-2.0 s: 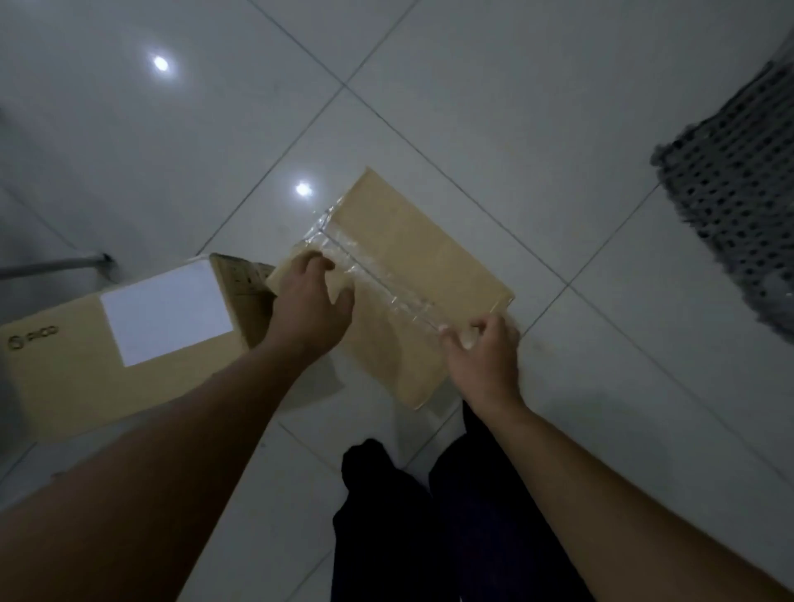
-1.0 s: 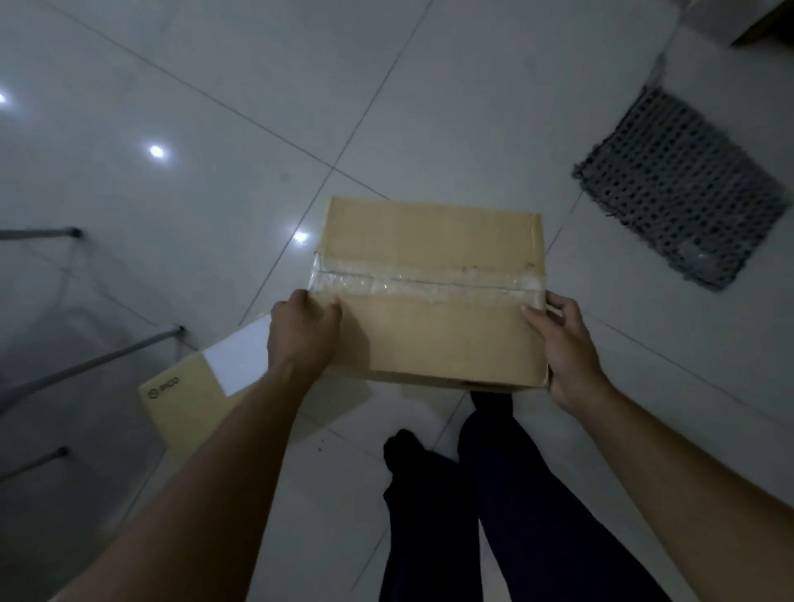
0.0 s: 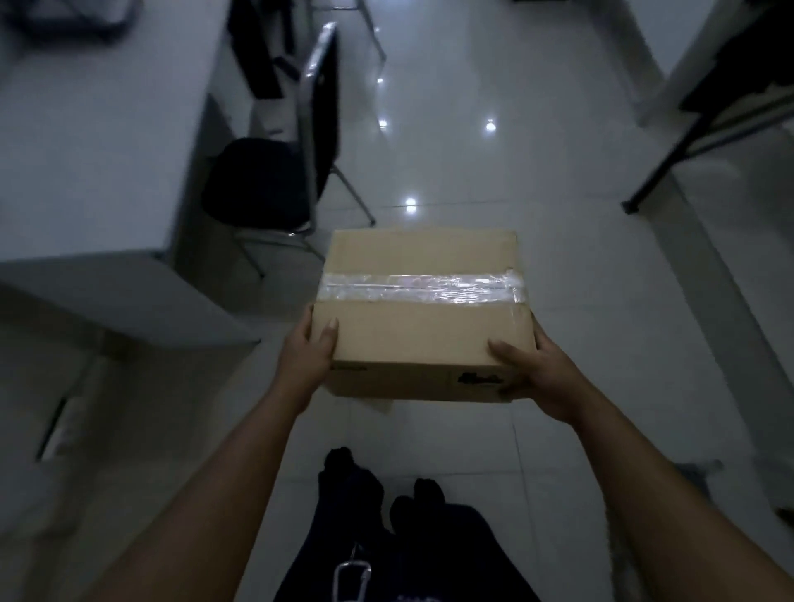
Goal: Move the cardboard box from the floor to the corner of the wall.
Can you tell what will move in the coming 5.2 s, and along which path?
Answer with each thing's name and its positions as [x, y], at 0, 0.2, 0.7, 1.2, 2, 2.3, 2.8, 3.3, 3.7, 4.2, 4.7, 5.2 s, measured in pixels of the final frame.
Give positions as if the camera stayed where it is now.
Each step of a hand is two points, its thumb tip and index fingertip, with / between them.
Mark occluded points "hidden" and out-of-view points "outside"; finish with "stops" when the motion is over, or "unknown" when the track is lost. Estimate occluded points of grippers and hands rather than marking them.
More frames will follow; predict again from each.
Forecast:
cardboard box with clear tape: [422, 310] [337, 354] outside hidden hidden hidden outside outside outside stops
left hand: [335, 318]/[320, 299] [246, 384]/[220, 369] outside unknown
right hand: [489, 340]/[498, 308] [409, 364]/[415, 322] outside outside unknown

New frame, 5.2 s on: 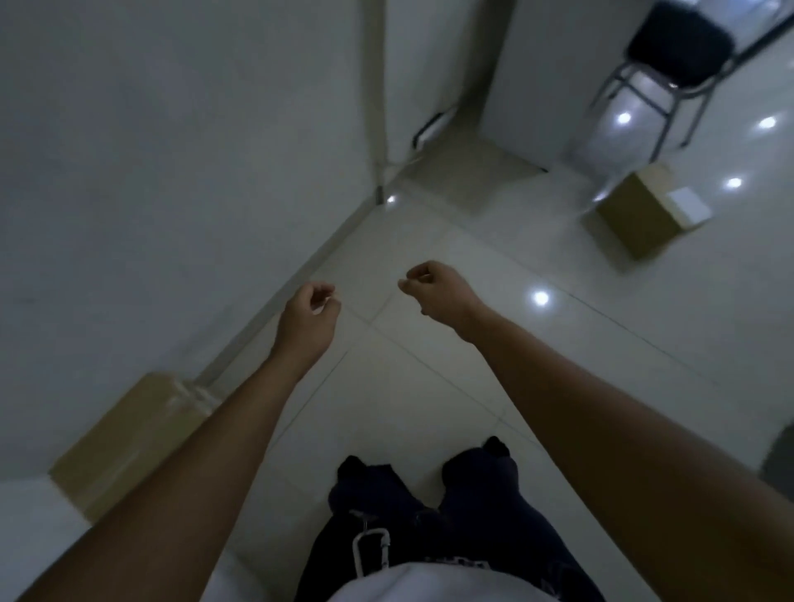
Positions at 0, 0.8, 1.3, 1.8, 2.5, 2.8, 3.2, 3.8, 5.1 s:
PICO cardboard box with white label: [653, 211] [653, 211] [653, 211] [653, 211] [653, 211] [650, 210] [664, 201] [774, 124] [532, 146]
left hand: [337, 295]/[336, 288] [783, 189]/[770, 188] outside outside [729, 142]/[714, 147] [679, 166]/[660, 164] [692, 151]/[663, 155] [791, 67]/[752, 80] [605, 127]/[566, 177]
right hand: [399, 278]/[408, 275] outside outside outside [751, 171]/[741, 195] [713, 206]/[707, 234] [727, 201]/[715, 210] outside [621, 54]/[582, 75]

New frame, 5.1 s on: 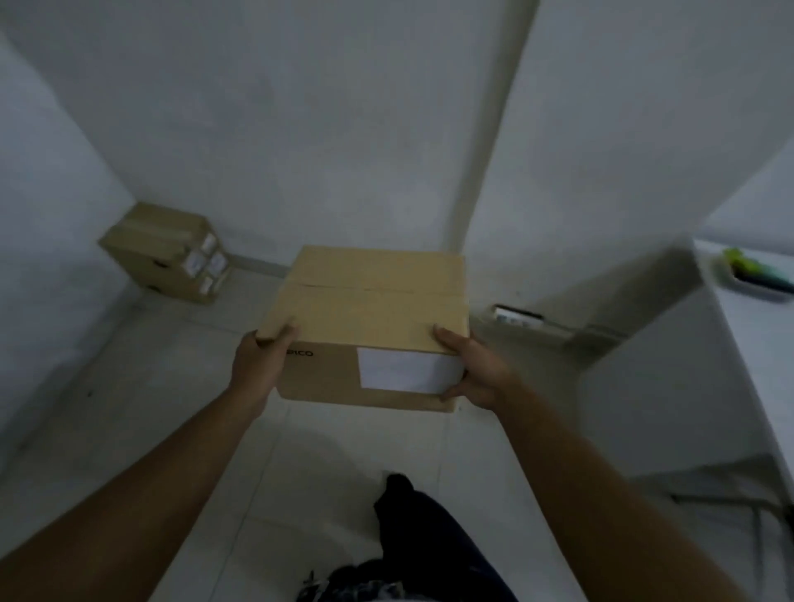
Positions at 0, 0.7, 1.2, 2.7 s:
PICO cardboard box with white label: [370, 325] [182, 243] [162, 207] [127, 187]
left hand: [297, 316]/[282, 329] [79, 221]/[65, 234] [65, 193]/[60, 202] [73, 164]/[78, 168]
right hand: [434, 327]/[443, 326] [214, 220]/[233, 229] [181, 195]/[205, 210] [151, 206]/[175, 212]

